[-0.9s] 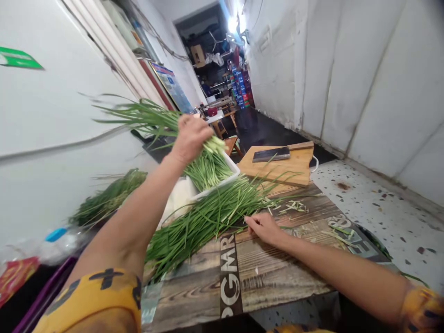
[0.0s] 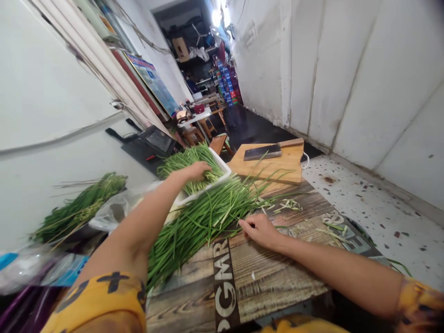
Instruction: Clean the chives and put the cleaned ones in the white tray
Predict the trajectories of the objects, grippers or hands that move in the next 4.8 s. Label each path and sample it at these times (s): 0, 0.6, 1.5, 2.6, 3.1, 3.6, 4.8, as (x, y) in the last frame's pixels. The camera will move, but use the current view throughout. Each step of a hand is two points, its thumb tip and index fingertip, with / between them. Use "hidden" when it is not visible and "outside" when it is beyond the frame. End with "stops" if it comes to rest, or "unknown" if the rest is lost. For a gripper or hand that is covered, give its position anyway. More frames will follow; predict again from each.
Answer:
bunch of green chives: (189, 163) (189, 173) hidden hidden hidden hidden hidden
bunch of green chives: hidden hidden (226, 216) (228, 217) (221, 221) (226, 223) (204, 218)
left hand: (201, 177)/(211, 175) (186, 214)/(191, 202) (240, 207)/(243, 201) (239, 206)/(243, 214) (232, 209)/(236, 213) (241, 213)/(243, 219) (213, 203)/(220, 197)
right hand: (240, 221)/(246, 238) (230, 217)/(229, 216) (246, 201)/(247, 197) (252, 200)/(247, 196) (261, 195)/(264, 199) (242, 209)/(248, 216) (220, 178)/(223, 179)

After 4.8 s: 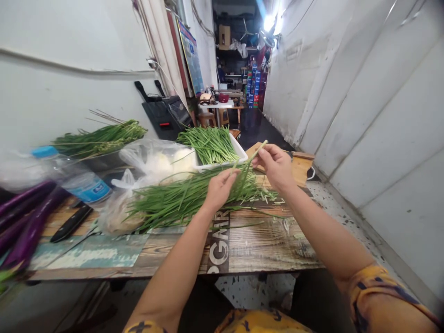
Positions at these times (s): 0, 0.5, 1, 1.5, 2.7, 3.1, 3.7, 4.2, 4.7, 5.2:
bunch of green chives: (225, 181) (229, 203) (224, 202) (223, 204) (222, 196) (230, 198) (229, 200) (224, 194) (226, 200) (226, 201)
left hand: (236, 173)/(240, 172) (249, 188)/(246, 191) (244, 190)/(239, 196) (247, 190)/(240, 194) (241, 182)/(238, 183) (250, 186)/(244, 187) (248, 195)/(243, 199) (229, 171)/(227, 174) (245, 187)/(244, 188) (247, 188)/(245, 189)
right hand: (257, 151)/(255, 155) (247, 185)/(247, 189) (259, 185)/(261, 182) (246, 189)/(247, 197) (249, 184)/(248, 186) (250, 182)/(249, 188) (256, 178)/(254, 182) (254, 189)/(256, 190) (253, 189)/(251, 189) (257, 183)/(257, 187)

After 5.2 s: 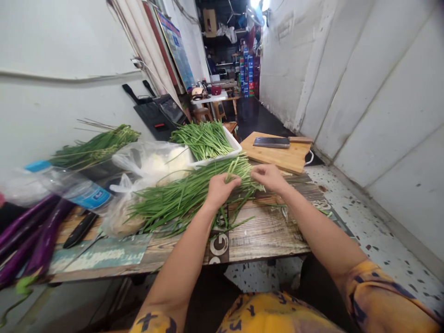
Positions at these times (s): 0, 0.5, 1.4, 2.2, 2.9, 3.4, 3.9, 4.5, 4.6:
left hand: (241, 179)/(240, 181) (241, 181)/(240, 184) (237, 179)/(237, 179) (237, 176)/(235, 173) (241, 180)/(240, 182) (241, 181)/(240, 185) (237, 182)/(237, 187) (231, 172)/(232, 175) (230, 172)/(232, 173)
right hand: (251, 173)/(252, 177) (246, 179)/(245, 180) (255, 162)/(257, 172) (248, 174)/(249, 177) (244, 180)/(244, 184) (242, 177)/(248, 183) (249, 179)/(245, 173) (248, 182)/(253, 183) (247, 186)/(248, 185)

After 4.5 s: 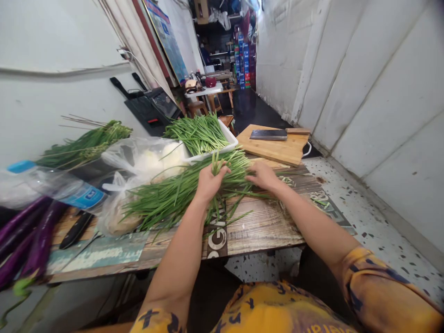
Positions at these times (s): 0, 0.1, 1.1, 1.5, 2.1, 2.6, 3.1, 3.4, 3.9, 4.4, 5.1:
left hand: (227, 167)/(228, 169) (226, 166)/(228, 167) (241, 175)/(237, 175) (240, 178)/(237, 179) (231, 168)/(230, 172) (237, 173)/(238, 173) (237, 174)/(237, 179) (236, 175)/(234, 180) (229, 166)/(230, 168) unknown
right hand: (245, 176)/(250, 177) (244, 180)/(246, 179) (241, 173)/(240, 174) (260, 168)/(261, 165) (257, 167)/(256, 164) (248, 169)/(245, 168) (251, 171)/(252, 173) (245, 173)/(243, 170) (252, 165)/(259, 169) (251, 159)/(251, 161) (242, 167)/(243, 171)

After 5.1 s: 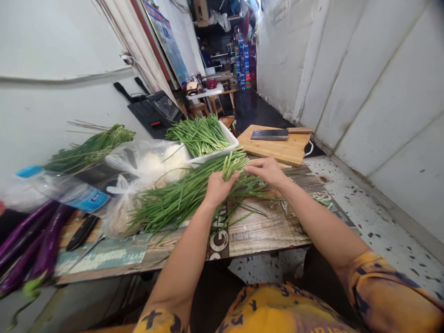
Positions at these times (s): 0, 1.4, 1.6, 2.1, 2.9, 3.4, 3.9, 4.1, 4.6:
left hand: (239, 175)/(238, 180) (238, 177)/(237, 183) (237, 177)/(236, 184) (232, 172)/(233, 180) (230, 167)/(233, 177) (235, 173)/(236, 170) (238, 178)/(238, 176) stops
right hand: (243, 168)/(244, 172) (250, 160)/(250, 168) (242, 172)/(243, 172) (258, 163)/(265, 170) (249, 172)/(248, 171) (246, 167)/(252, 174) (240, 177)/(239, 177) (247, 175)/(247, 177) (241, 179)/(244, 181)

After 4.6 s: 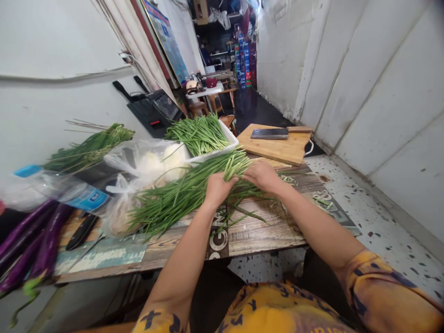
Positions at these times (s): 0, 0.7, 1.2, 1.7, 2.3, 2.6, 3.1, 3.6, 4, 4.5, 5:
left hand: (237, 179)/(237, 176) (232, 170)/(234, 172) (228, 167)/(230, 167) (238, 175)/(239, 177) (235, 172)/(233, 181) (230, 168)/(231, 172) (233, 171)/(233, 168) (239, 174)/(236, 180) (239, 175)/(236, 181) (237, 175)/(234, 181) (232, 170)/(232, 178)
right hand: (241, 178)/(244, 180) (249, 178)/(248, 176) (247, 175)/(247, 175) (241, 174)/(241, 175) (253, 151)/(254, 164) (251, 163)/(252, 167) (250, 169)/(248, 171) (254, 151)/(255, 161) (241, 173)/(245, 179) (258, 152)/(266, 164) (255, 170)/(251, 170)

